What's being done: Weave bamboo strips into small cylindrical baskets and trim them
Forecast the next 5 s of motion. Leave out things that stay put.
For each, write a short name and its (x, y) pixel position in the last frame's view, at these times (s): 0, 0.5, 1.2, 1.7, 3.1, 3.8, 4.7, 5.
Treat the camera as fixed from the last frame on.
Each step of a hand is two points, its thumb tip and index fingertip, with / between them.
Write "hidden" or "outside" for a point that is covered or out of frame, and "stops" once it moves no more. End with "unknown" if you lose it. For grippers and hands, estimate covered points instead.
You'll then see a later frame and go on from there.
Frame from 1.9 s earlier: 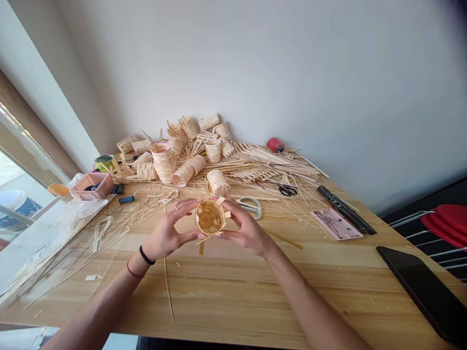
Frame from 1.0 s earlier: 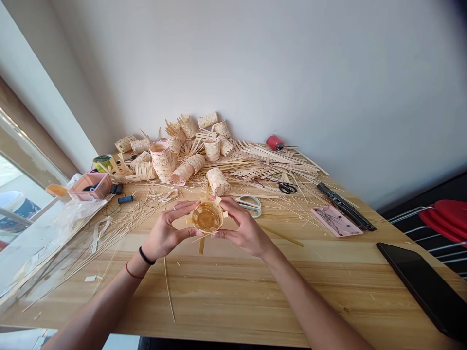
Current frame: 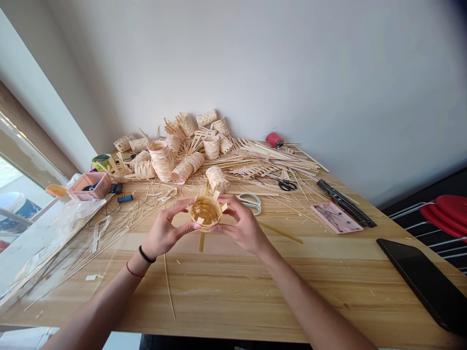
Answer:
partly woven bamboo basket: (206, 213) (205, 213) (202, 211) (199, 210) (201, 209) (201, 209) (203, 212) (197, 206)
left hand: (201, 225)/(199, 204) (207, 238)/(201, 193) (205, 226)/(199, 194) (205, 230)/(197, 195) (205, 225)/(196, 199) (207, 224)/(199, 202) (203, 216)/(202, 201) (204, 218)/(193, 199)
right hand: (206, 231)/(212, 204) (206, 221)/(210, 200) (202, 227)/(207, 201) (203, 228)/(203, 202) (204, 224)/(205, 200) (207, 222)/(203, 206) stops

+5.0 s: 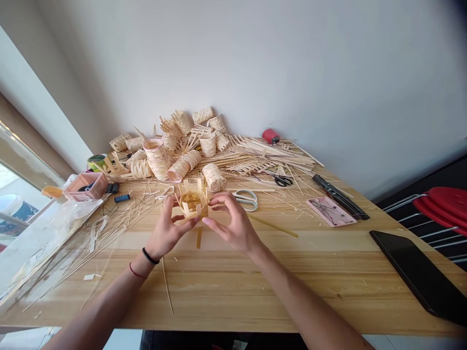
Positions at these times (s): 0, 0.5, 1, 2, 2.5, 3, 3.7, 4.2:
partly woven bamboo basket: (193, 204) (192, 209) (193, 212) (190, 214) (192, 212) (192, 214) (194, 214) (193, 218)
left hand: (200, 216)/(189, 197) (204, 219)/(184, 206) (201, 222)/(184, 202) (201, 221)/(187, 204) (196, 216)/(187, 189) (187, 210)/(189, 189) (201, 226)/(202, 210) (199, 221)/(196, 209)
right hand: (203, 217)/(208, 206) (207, 212)/(205, 216) (207, 218)/(204, 220) (205, 218)/(206, 224) (198, 219)/(198, 199) (197, 229)/(200, 200) (189, 246)/(199, 195) (187, 249)/(193, 201)

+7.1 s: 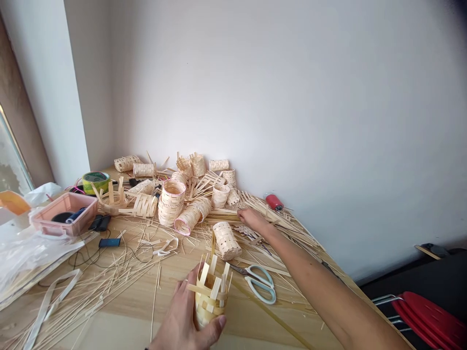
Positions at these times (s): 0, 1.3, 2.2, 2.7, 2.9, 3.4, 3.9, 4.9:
partly woven bamboo basket: (209, 300) (201, 307) (207, 342) (201, 298) (192, 297) (197, 300) (194, 299) (199, 292)
flat yellow bamboo strip: hidden hidden (211, 298) (253, 288) (247, 304) (247, 331) (245, 329) (242, 325)
left hand: (220, 320)/(209, 266) (217, 323)/(208, 264) (224, 327)/(219, 290) (217, 337)/(197, 264) (207, 333)/(189, 265) (208, 336)/(196, 269) (217, 335)/(190, 267) (215, 317)/(191, 256)

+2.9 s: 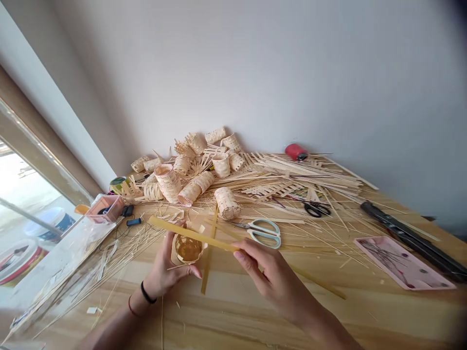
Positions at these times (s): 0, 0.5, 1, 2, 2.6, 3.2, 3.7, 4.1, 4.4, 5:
partly woven bamboo basket: (188, 248) (188, 248) (185, 248) (185, 242) (191, 260) (204, 281) (190, 263) (187, 268) (193, 249) (199, 260)
flat yellow bamboo strip: (222, 245) (222, 263) (222, 262) (223, 261) (233, 260) (239, 262) (235, 261) (231, 262) (232, 244) (230, 256)
left hand: (201, 270)/(186, 227) (202, 271)/(184, 228) (206, 270)/(181, 228) (191, 254)/(184, 220) (192, 257)/(196, 240) (204, 298)/(217, 263) (181, 253)/(193, 238) (177, 245)/(193, 236) (198, 262)/(195, 231) (200, 275)/(198, 241)
right hand: (235, 250)/(228, 258) (241, 260)/(227, 259) unknown

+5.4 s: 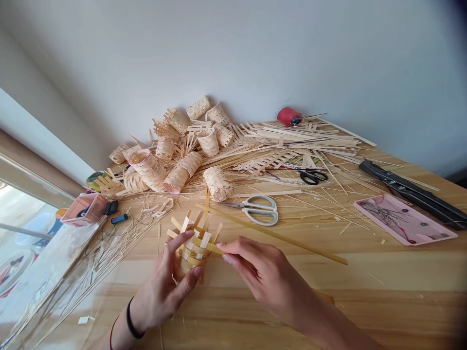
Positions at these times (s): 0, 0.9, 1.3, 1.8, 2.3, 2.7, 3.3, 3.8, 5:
partly woven bamboo basket: (190, 255) (190, 276) (189, 269) (199, 247) (198, 247) (191, 245) (193, 269) (192, 280) hidden
left hand: (193, 267)/(190, 234) (180, 271)/(189, 236) (173, 266)/(179, 229) (180, 252)/(186, 222) (198, 268)/(192, 230) (186, 260)/(180, 221) (177, 265)/(189, 225) (170, 265)/(196, 233) unknown
right hand: (229, 252)/(217, 255) (243, 238)/(229, 248) (238, 245)/(231, 247) (230, 249)/(228, 256) (229, 248)/(226, 256) (236, 246)/(223, 241) (250, 233)/(235, 239) (251, 234)/(236, 244) (232, 249)/(237, 260)

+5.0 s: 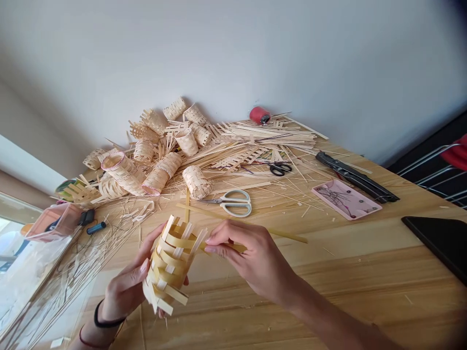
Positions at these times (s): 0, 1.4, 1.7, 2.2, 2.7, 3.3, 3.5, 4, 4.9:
partly woven bamboo basket: hidden (174, 261) (168, 259) (170, 263) (172, 271) (173, 277) (174, 293) (173, 308) (181, 276)
flat yellow bamboo strip: (200, 246) (187, 250) (183, 242) (185, 247) (185, 258) (190, 255) (190, 271) (189, 279) (192, 256)
right hand: (205, 244)/(209, 254) (205, 251)/(190, 250) (210, 241)/(196, 241) (211, 242)/(197, 247) (214, 249)/(200, 263) (218, 243)/(204, 258) (217, 245)/(203, 262) (214, 261)/(197, 277) (207, 249)/(209, 251)

